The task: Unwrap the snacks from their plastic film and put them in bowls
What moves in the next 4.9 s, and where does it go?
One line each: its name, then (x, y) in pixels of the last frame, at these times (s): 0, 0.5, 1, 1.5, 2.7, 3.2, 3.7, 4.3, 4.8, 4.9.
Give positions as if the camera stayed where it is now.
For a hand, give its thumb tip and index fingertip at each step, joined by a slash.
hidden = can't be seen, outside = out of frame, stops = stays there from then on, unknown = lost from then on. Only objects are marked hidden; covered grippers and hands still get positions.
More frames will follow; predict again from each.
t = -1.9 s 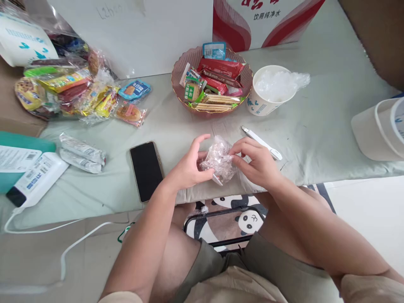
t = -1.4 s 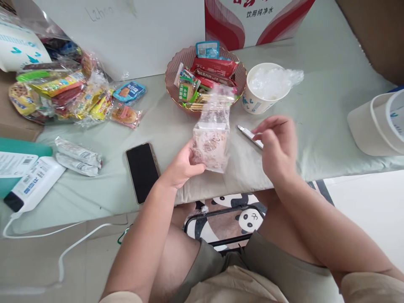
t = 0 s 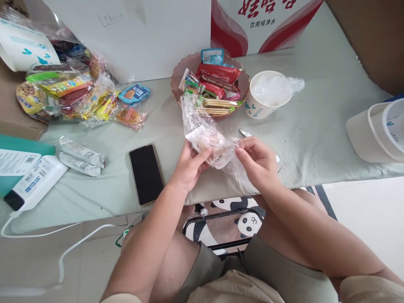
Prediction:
clear plastic film: (211, 143) (206, 153) (207, 161) (199, 155) (193, 167) (201, 173) (210, 168) (211, 154) (212, 160) (212, 161)
bunch of white and pinkish snack packets: (210, 145) (206, 140) (211, 145) (213, 152) (245, 120) (199, 79) stops
left hand: (214, 147)/(202, 138) (191, 138)/(200, 136) (203, 160)/(203, 142) (201, 162)/(205, 148) (161, 152)/(156, 163) (163, 149)/(153, 168) (196, 148)/(195, 144) (186, 143)/(183, 144) (161, 139)/(165, 145) (157, 133)/(166, 146)
right hand: (237, 148)/(237, 153) (213, 208)/(214, 208) (227, 142)/(229, 125) (209, 171)/(214, 154) (252, 122)/(256, 113) (219, 131)/(223, 115) (235, 142)/(236, 149) (243, 137)/(244, 139) (260, 132)/(259, 138) (267, 124)/(259, 140)

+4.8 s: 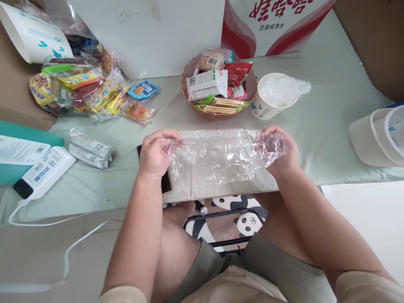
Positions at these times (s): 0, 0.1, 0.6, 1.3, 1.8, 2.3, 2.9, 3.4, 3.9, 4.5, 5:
clear plastic film: (220, 156) (219, 157) (219, 145) (215, 158) (221, 139) (221, 165) (221, 150) (222, 151) (235, 153) (271, 95) (275, 93)
left hand: (172, 133)/(176, 140) (168, 127)/(175, 141) (175, 150)/(174, 127) (216, 149)/(212, 147) (208, 142)/(208, 139) (205, 143)/(210, 157) (219, 152)/(217, 151) (209, 146)/(209, 151) (234, 162)/(230, 144) (215, 133)/(209, 125) (203, 126)/(197, 118)
right hand: (268, 131)/(266, 136) (275, 123)/(265, 138) (259, 135)/(269, 119) (251, 126)/(233, 130) (234, 141)/(234, 139) (241, 147)/(232, 158) (227, 154)/(232, 135) (245, 144)/(244, 154) (234, 158)/(236, 147) (272, 89)/(279, 90) unknown

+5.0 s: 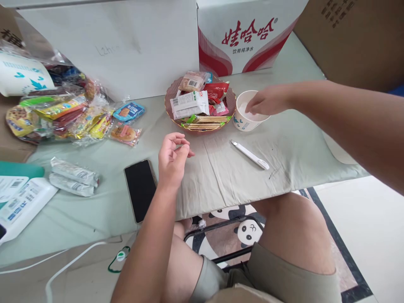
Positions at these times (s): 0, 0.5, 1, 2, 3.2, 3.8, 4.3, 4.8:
clear plastic film: (63, 109) (63, 109) (63, 109) (78, 110) (212, 165) (207, 157) (209, 159) (208, 156)
yellow and orange snack bar: (63, 108) (63, 108) (63, 108) (82, 109) (216, 165) (209, 157) (211, 160) (209, 155)
yellow snack bar: hidden hidden hidden (79, 110) (216, 167) (210, 159) (212, 162) (210, 158)
white utility knife: (251, 156) (251, 156) (251, 156) (251, 156) (251, 156) (245, 153) (240, 156) (229, 163)
left hand: (189, 145)/(184, 138) (186, 146)/(175, 129) (101, 167)/(82, 156) (85, 169)/(75, 169) (217, 163)/(208, 149) (211, 169)/(211, 153) (212, 169)/(211, 158) (214, 166)/(207, 149)

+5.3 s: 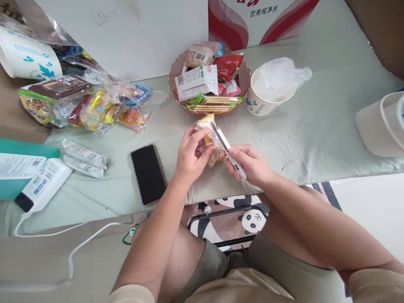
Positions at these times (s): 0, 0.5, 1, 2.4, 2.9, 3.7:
clear plastic film: (208, 138) (193, 133) (179, 131) (213, 178) (222, 155) (214, 164)
yellow and orange snack bar: (210, 137) (194, 130) (183, 128) (225, 173) (225, 153) (225, 161)
yellow snack bar: (210, 140) (194, 132) (181, 132) (224, 171) (228, 154) (222, 163)
red snack bar: (202, 146) (188, 139) (176, 139) (220, 165) (219, 152) (214, 163)
white utility knife: (229, 151) (221, 163) (247, 141) (260, 141) stops
left hand: (214, 149)/(210, 132) (195, 144)/(182, 124) (161, 128)/(159, 116) (230, 174)/(228, 149) (222, 143)/(213, 152) (195, 127)/(182, 150)
right hand: (224, 150)/(222, 160) (213, 167)/(217, 177) (246, 146)/(244, 146) (242, 138)/(243, 148) (221, 156)/(224, 144) (229, 144)/(208, 155)

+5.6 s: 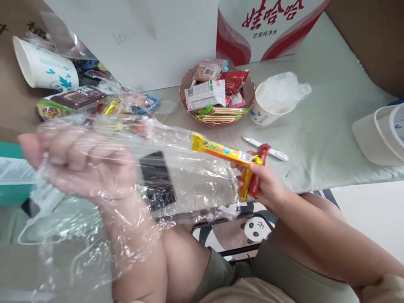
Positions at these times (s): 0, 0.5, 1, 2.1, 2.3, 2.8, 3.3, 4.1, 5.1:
clear plastic film: (136, 181) (168, 165) (165, 172) (153, 164) (159, 163) (167, 153) (166, 153) (168, 148) (146, 182)
yellow and orange snack bar: (222, 151) (212, 166) (240, 157) (182, 84) (182, 84) (182, 84) (182, 84) (188, 83) (185, 92)
yellow snack bar: (247, 178) (241, 158) (256, 166) (240, 93) (240, 100) (234, 89) stops
red snack bar: (259, 168) (247, 157) (266, 165) (244, 75) (237, 83) (239, 67) (240, 78) hidden (241, 79)
left hand: (59, 94)/(112, 110) (129, 127)/(129, 145) (103, 134)/(110, 152) (113, 132)/(112, 150) (114, 130)/(113, 148) (112, 131)/(111, 151) (107, 131)/(108, 154) (103, 132)/(105, 153) (117, 135)/(114, 156)
right hand: (244, 164)/(245, 160) (228, 163)/(234, 161) (246, 175)/(249, 169) (242, 78)/(237, 70) (231, 97)/(231, 82) (238, 79)/(236, 77) (250, 96)/(243, 92) (191, 99)/(187, 90) (188, 163)/(190, 168)

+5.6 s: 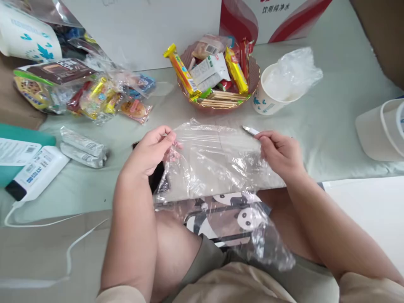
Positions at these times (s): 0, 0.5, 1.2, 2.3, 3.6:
clear plastic film: (221, 173) (217, 165) (212, 161) (236, 147) (211, 132)
left hand: (180, 134)/(173, 139) (178, 126)/(170, 133) (176, 120)/(167, 130) (196, 145)/(188, 124) (166, 134)/(166, 135)
right hand: (258, 139)/(252, 141) (259, 142)/(271, 122) (251, 137)/(256, 121) (285, 106)/(269, 119) (264, 139)/(265, 140)

